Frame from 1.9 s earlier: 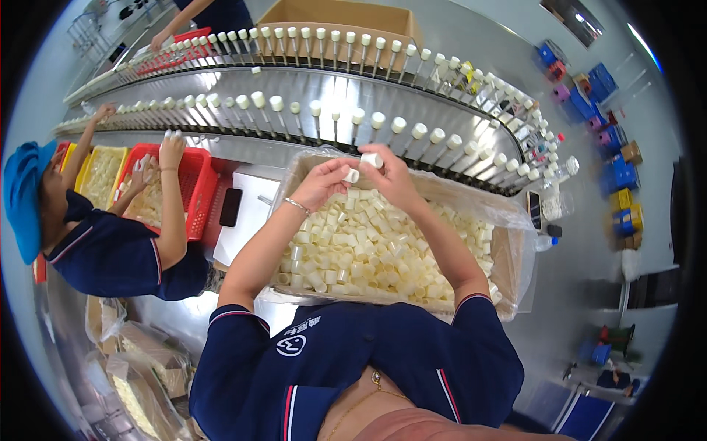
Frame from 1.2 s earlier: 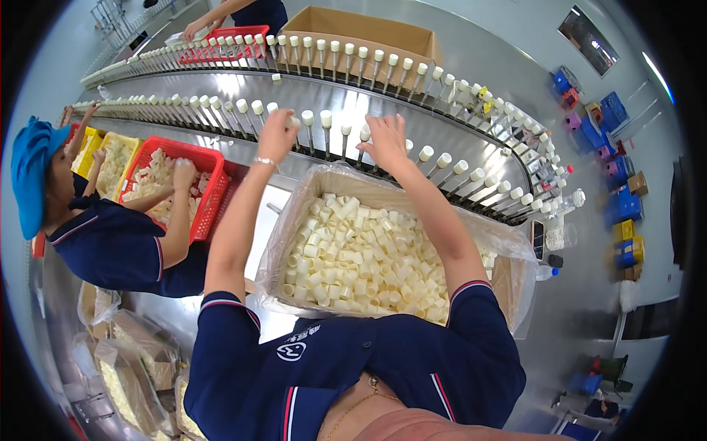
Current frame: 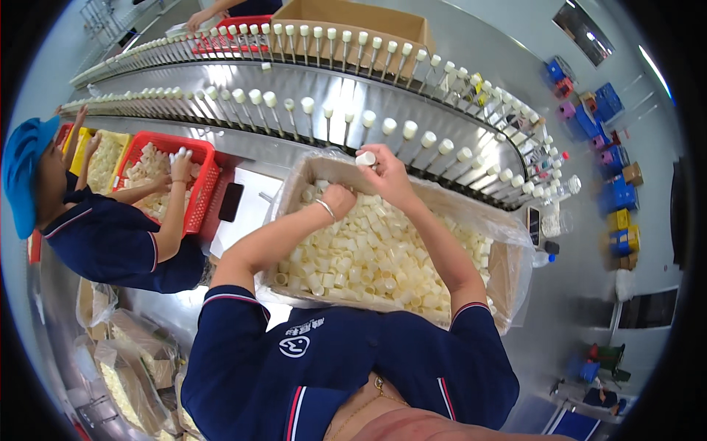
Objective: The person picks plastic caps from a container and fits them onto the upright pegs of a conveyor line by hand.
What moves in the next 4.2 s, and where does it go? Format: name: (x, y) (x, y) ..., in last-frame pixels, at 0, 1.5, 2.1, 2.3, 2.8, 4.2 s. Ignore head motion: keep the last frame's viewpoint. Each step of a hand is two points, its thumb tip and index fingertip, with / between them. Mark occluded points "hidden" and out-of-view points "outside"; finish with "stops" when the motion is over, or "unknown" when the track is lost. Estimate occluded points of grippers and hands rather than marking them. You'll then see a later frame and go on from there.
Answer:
white plastic cap: hidden (319, 109) (368, 112) (379, 111) (372, 118) hidden
white plastic cap: hidden hidden (371, 227) (408, 184) (421, 132) hidden
left hand: (343, 203)/(345, 199) (322, 114)/(313, 104) (371, 124)/(370, 113) (382, 123)/(388, 112) (376, 129)/(374, 114) (377, 257)/(389, 246)
right hand: (361, 166)/(363, 150) (357, 239)/(351, 225) (369, 238)/(367, 225) (397, 192)/(396, 183) (414, 138)/(424, 130) (424, 243)/(420, 238)

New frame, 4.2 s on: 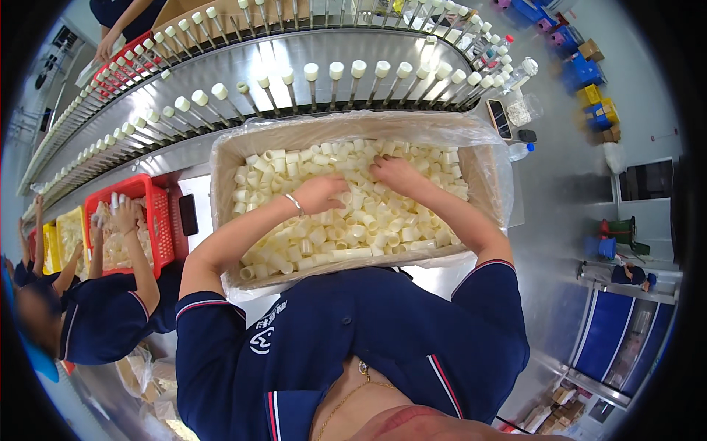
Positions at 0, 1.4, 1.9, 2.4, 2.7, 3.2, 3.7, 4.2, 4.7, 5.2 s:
white plastic cap: hidden (380, 113) (315, 75) hidden hidden hidden hidden hidden hidden hidden
white plastic cap: hidden hidden hidden (320, 171) (300, 159) (298, 150) (308, 153) (269, 135) (233, 115) (219, 92)
white plastic cap: hidden hidden hidden hidden (360, 138) (274, 68) (226, 88) (250, 77) (240, 77) hidden
left hand: (337, 208)/(346, 193) (348, 151)/(352, 129) (334, 226)/(339, 207) (321, 138)/(323, 172) (296, 128)/(306, 155) (292, 122)/(304, 144) (304, 126)/(314, 149) (261, 111)/(274, 128) (237, 110)/(232, 103) (226, 94)/(219, 85)
right hand: (383, 175)/(377, 171) (382, 109)/(371, 102) (313, 84)/(317, 72) (373, 172)/(375, 163) (357, 154)/(356, 141) (271, 78)/(269, 65) (229, 95)/(228, 83) (250, 94)/(245, 77) (243, 88)/(240, 74) (298, 149)/(289, 135)

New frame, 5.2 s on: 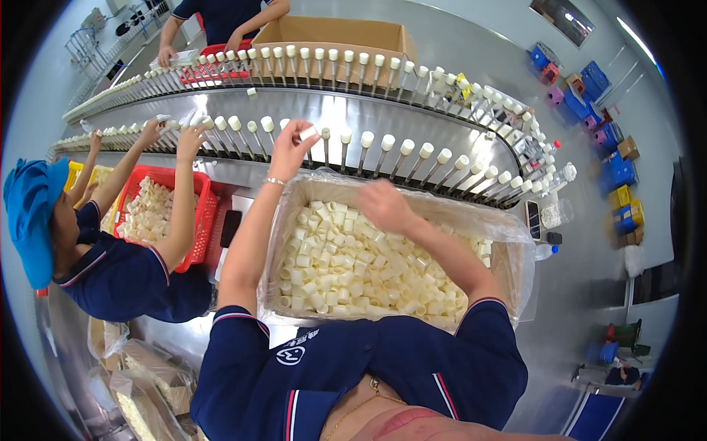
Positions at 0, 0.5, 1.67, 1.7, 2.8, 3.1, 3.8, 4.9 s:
left hand: (314, 138)/(309, 127) (359, 153)/(363, 133) (361, 244)/(370, 232) (362, 237)/(371, 225) (395, 138)/(394, 137) (428, 131)/(425, 122) (396, 231)/(407, 209) (369, 216)/(371, 207)
right hand: (360, 208)/(356, 193) (376, 249)/(367, 238) (392, 141)/(395, 130) (389, 141)/(393, 130) (396, 240)/(392, 228) (382, 229)/(377, 215) (360, 225)/(353, 211) (404, 175)/(404, 162)

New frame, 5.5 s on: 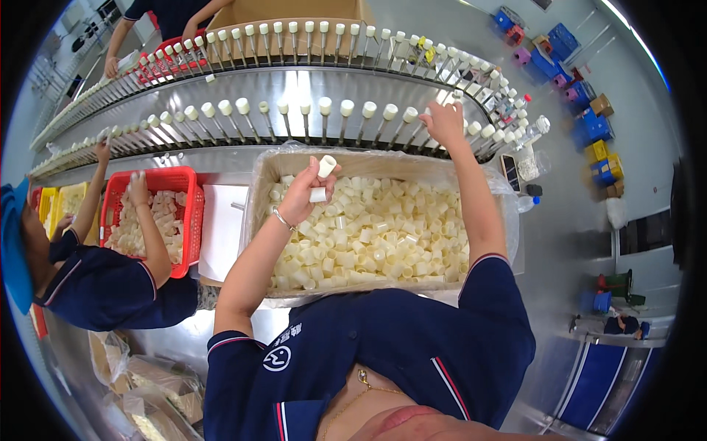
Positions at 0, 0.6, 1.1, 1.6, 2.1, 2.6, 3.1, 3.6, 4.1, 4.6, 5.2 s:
white plastic cap: (317, 195) (318, 195) (320, 195) (301, 166) (309, 119) hidden hidden hidden hidden hidden hidden
white plastic cap: hidden hidden hidden hidden hidden (375, 217) (413, 160) (379, 112) hidden hidden hidden
white plastic cap: hidden hidden hidden hidden hidden hidden hidden hidden (366, 184) (407, 126) (467, 124)
left hand: (313, 155)/(339, 167) (307, 154)/(329, 181) (305, 160)/(326, 177) (303, 154)/(309, 154) (318, 126)/(311, 114) (357, 114)/(360, 104) (399, 128)/(407, 106) (345, 240)/(353, 225) (363, 188)/(375, 180) (408, 134)/(412, 124) (463, 132)/(466, 123)
right hand: (419, 117)/(428, 111) (454, 123)/(465, 117) (321, 166)/(314, 149) (383, 118)/(388, 106) (363, 219)/(358, 207) (377, 219)/(368, 216) (413, 161)/(400, 146) (374, 113)/(382, 100) (398, 134)/(402, 119) (401, 199)/(391, 188) (393, 200)/(384, 187)

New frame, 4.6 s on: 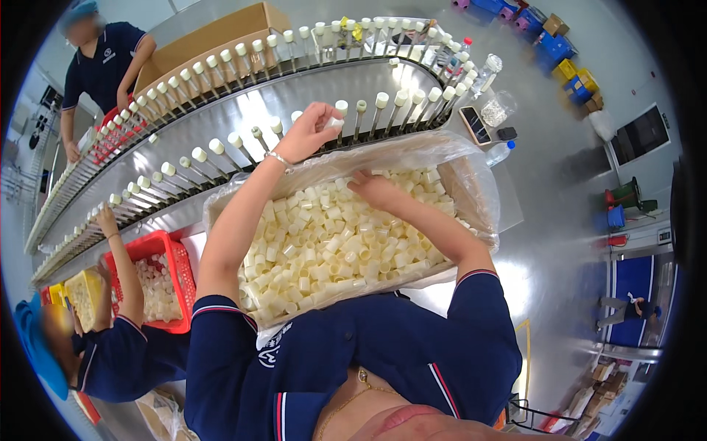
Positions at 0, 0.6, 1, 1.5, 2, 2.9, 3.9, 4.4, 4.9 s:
white plastic cap: (335, 122) (408, 92) hidden hidden hidden hidden hidden hidden hidden
white plastic cap: hidden hidden (356, 195) (384, 102) hidden hidden hidden hidden hidden
white plastic cap: hidden hidden hidden hidden hidden (325, 236) (249, 132) hidden hidden
white plastic cap: hidden hidden hidden hidden hidden hidden hidden (346, 165) (290, 111)
left hand: (337, 131)/(340, 118) (407, 102)/(407, 92) (429, 114)/(431, 92) (333, 224)/(341, 205) (317, 253)/(313, 247) (326, 244)/(326, 231) (254, 134)/(241, 126) (335, 167)/(333, 140) (260, 178)/(253, 164)
right hand: (364, 193)/(351, 185) (357, 195)/(344, 186) (354, 197)/(345, 185) (382, 109)/(375, 101) (397, 98)/(401, 94) (395, 101)/(399, 89) (387, 207)/(375, 196) (353, 174)/(343, 168) (288, 121)/(283, 104)

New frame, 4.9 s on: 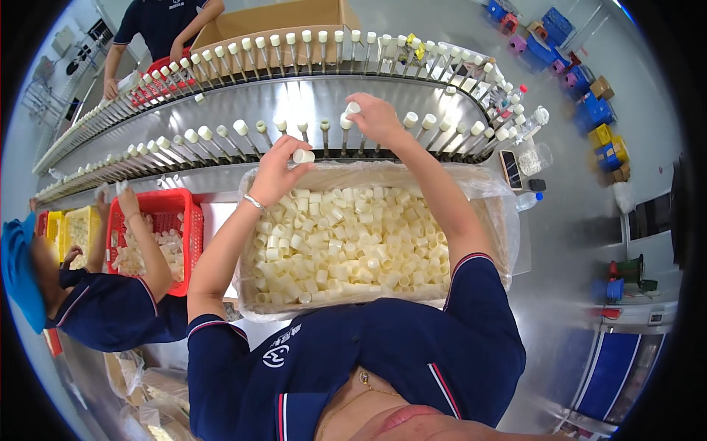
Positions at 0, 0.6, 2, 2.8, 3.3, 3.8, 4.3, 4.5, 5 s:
white plastic cap: (303, 157) (304, 121) hidden hidden hidden hidden hidden hidden hidden
white plastic cap: hidden hidden hidden hidden hidden (396, 195) (390, 119) hidden hidden
white plastic cap: hidden hidden hidden hidden hidden hidden hidden (351, 166) (355, 117)
left hand: (310, 165)/(307, 149) (307, 125)/(305, 114) (369, 211)/(373, 198) (375, 120)/(373, 107) (417, 148)/(431, 136) (373, 213)/(379, 208) (357, 220)/(360, 214) (348, 163)/(361, 161) (355, 123)/(356, 109)
right hand: (348, 118)/(347, 101) (367, 129)/(371, 122) (379, 136)/(385, 123) (412, 192)/(409, 170) (407, 213)/(404, 201) (399, 201)/(397, 190) (385, 122)/(393, 112) (402, 127)/(407, 115) (400, 223)/(395, 214)

